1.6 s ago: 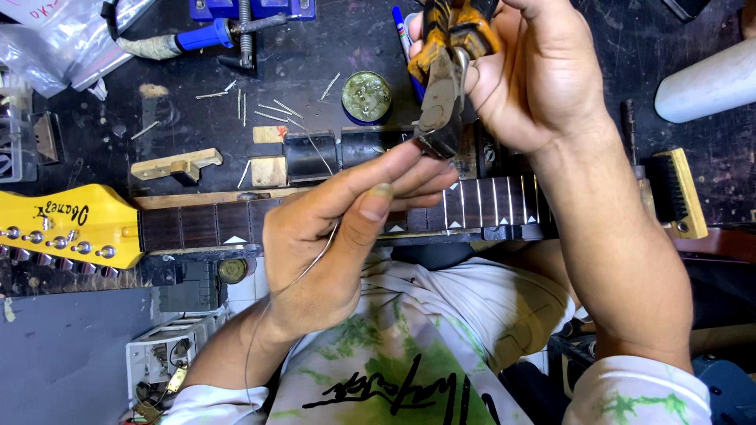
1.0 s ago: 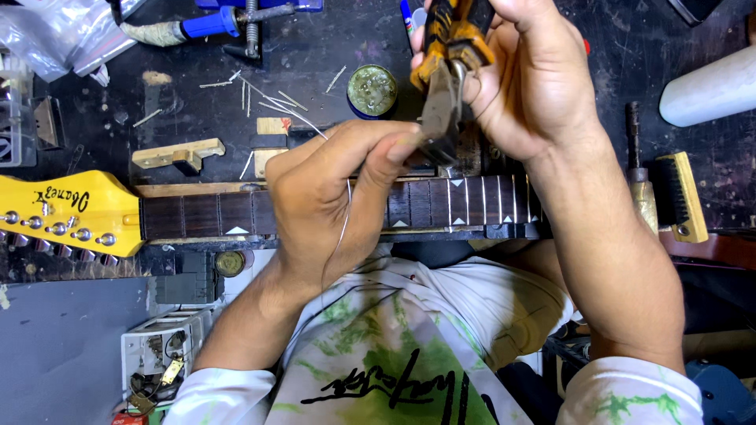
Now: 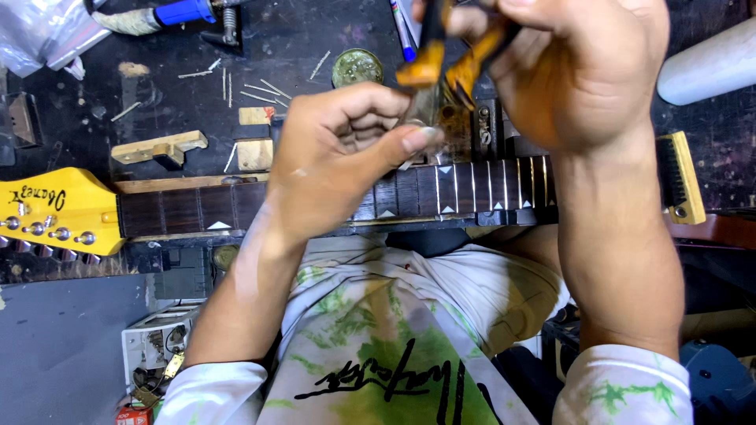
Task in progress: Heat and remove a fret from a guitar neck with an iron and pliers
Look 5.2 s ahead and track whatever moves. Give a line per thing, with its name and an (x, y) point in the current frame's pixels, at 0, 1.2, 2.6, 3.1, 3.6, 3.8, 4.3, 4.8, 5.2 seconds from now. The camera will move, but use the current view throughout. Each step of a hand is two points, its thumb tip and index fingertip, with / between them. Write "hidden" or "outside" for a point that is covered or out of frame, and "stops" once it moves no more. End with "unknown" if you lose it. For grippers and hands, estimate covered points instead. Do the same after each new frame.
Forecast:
orange-handled cutting pliers: (439, 77) (461, 106) (470, 112) (471, 111) (482, 113) (478, 110) (471, 113) (479, 112) (475, 107)
left hand: (430, 137)/(431, 127) (440, 151)/(441, 136) (427, 150)/(435, 156) (426, 155)/(432, 151) (438, 151)/(444, 132) (420, 157)/(438, 150) (416, 158)/(425, 163) (437, 152)/(434, 140) (436, 153)/(434, 143)
right hand: outside (489, 68)/(440, 64) (496, 92)/(448, 75) (463, 155)/(443, 75) (424, 136)/(442, 101) (478, 120)/(439, 82) (520, 73)/(435, 89) (434, 128)/(447, 90) (445, 139)/(442, 84)

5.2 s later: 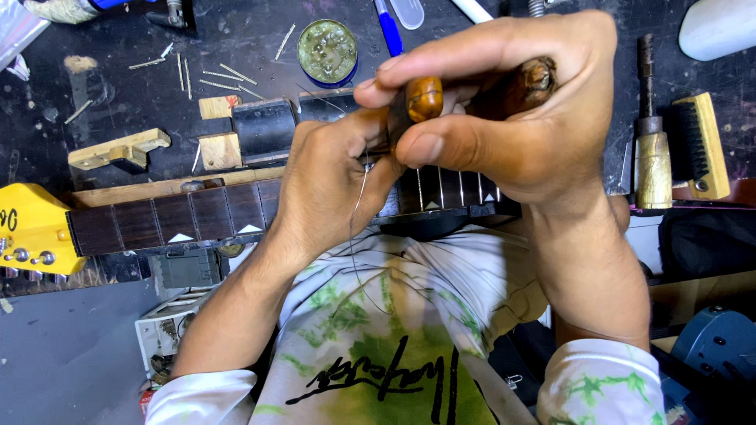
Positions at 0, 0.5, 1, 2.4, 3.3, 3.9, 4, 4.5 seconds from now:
orange-handled cutting pliers: (437, 102) (437, 110) (437, 107) (449, 136) (441, 141) (467, 151) (464, 154) (456, 175)
left hand: (409, 148)/(407, 135) (410, 144)/(401, 138) (410, 148)/(405, 127) (418, 181)/(409, 148) (384, 172)/(415, 141) (406, 171)/(389, 174) (420, 173)/(394, 170) (397, 180)/(407, 177)
right hand: (400, 146)/(396, 72) (386, 127)/(398, 88) (384, 135)/(400, 83) (388, 170)/(399, 118) (389, 211)/(399, 119) (392, 174)/(414, 144) (384, 181)/(410, 143) (397, 219)/(413, 154)

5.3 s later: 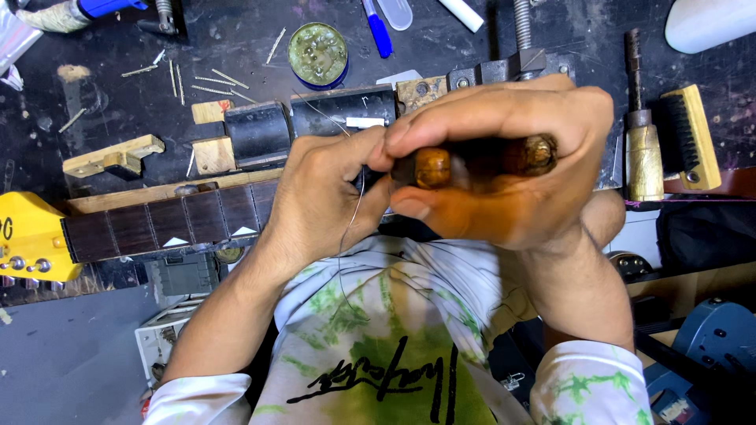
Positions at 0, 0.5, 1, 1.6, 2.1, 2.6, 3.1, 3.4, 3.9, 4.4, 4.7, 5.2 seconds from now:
orange-handled cutting pliers: (449, 164) (447, 150) (463, 125) (448, 150) (448, 156) (456, 171) (452, 172) (450, 168) (446, 168) (452, 142) (451, 135) (440, 114)
left hand: (387, 174)/(381, 180) (393, 168)/(394, 164) (408, 158)/(390, 158) (393, 166)/(412, 144) (401, 169)/(412, 148) (386, 182)/(380, 185) (394, 177)/(405, 156) (393, 178)/(407, 156) (390, 173)/(393, 165) (407, 166)/(408, 152) (403, 161)/(406, 126) (406, 154)/(403, 127)
right hand: (385, 201)/(408, 149) (396, 181)/(410, 130) (394, 143)/(415, 114) (391, 187)/(408, 129) (390, 201)/(407, 131) (385, 198)/(413, 160) (394, 222)/(407, 149) (393, 219)/(413, 144) (389, 211)/(410, 142) (391, 167)/(409, 119) (389, 163)/(407, 110) (390, 145)/(400, 83)

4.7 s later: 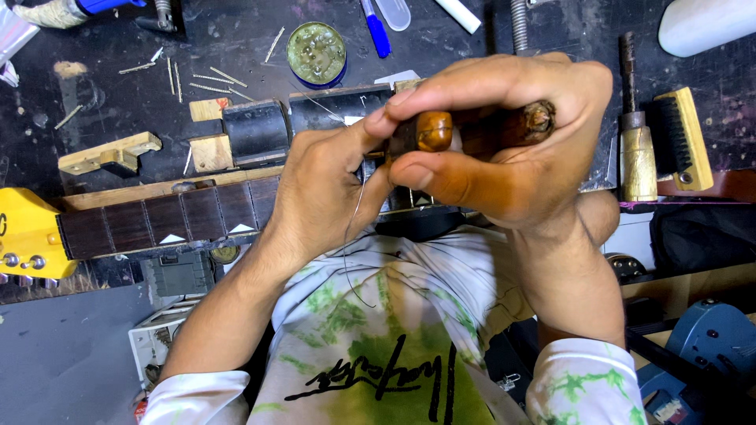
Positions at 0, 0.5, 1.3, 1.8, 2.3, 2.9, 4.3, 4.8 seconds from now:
orange-handled cutting pliers: (449, 131) (439, 110) (437, 120) (453, 124) (458, 132) (454, 140) (451, 178) (455, 185)
left hand: (401, 158)/(404, 124) (404, 151)/(402, 125) (401, 148)/(392, 129) (409, 155)/(387, 157) (409, 157)/(383, 159) (413, 168)/(403, 151) (369, 187)/(375, 184) (381, 181)/(375, 187)
right hand: (387, 159)/(406, 106) (389, 140)/(399, 79) (372, 142)/(392, 100) (378, 141)/(402, 108) (387, 144)/(408, 119) (380, 168)/(403, 131) (380, 217)/(402, 159) (377, 218)/(404, 170)

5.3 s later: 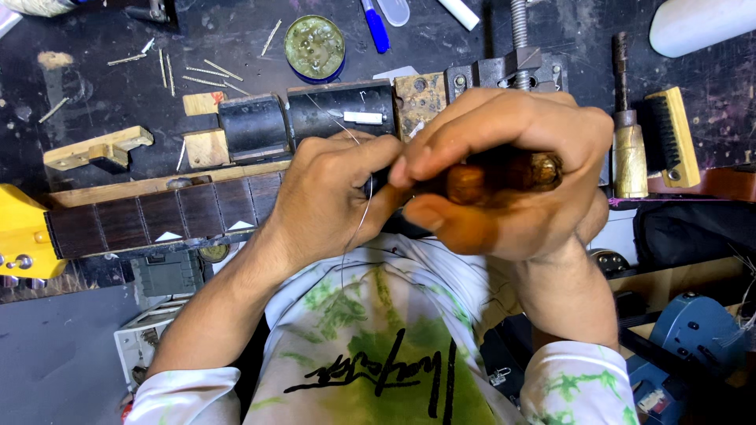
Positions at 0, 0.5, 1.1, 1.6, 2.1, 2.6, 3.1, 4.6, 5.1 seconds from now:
orange-handled cutting pliers: (480, 179) (479, 196) (494, 196) (478, 203) (478, 220) (476, 219) (474, 228) (477, 240) (471, 220)
left hand: (398, 175)/(390, 184) (400, 177)/(387, 191) (408, 178)/(407, 178) (392, 191)/(401, 197) (400, 194)/(428, 174) (409, 195)/(428, 175) (407, 193)/(429, 181) (415, 211)/(426, 185) (409, 199)/(395, 206)
right hand: (398, 204)/(424, 164) (404, 227)/(423, 180) (415, 220)/(433, 183) (423, 257)/(425, 177) (417, 269)/(423, 189) (415, 264)/(422, 195) (424, 280)/(421, 192) (403, 265)/(417, 220) (400, 247)/(413, 200)

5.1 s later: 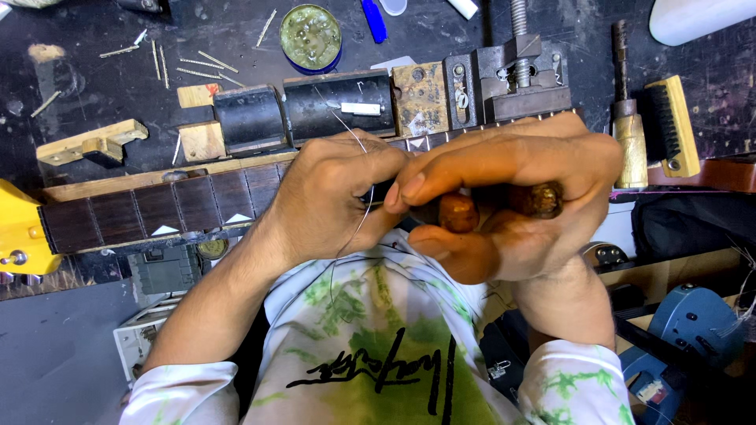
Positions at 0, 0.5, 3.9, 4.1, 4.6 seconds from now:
orange-handled cutting pliers: (472, 208) (477, 174) (650, 206) (643, 209) (642, 210)
thin silver solder wire: (367, 209) (365, 205) hidden (332, 157) hidden
left hand: (408, 190)/(394, 197) (406, 182)/(390, 184) (369, 209)/(368, 200) (370, 195)/(382, 187) (374, 191)/(379, 190)
right hand: (400, 236)/(413, 188) (409, 200)/(421, 153) (704, 260)/(693, 259) (702, 267)/(679, 267) (692, 268)/(677, 267)

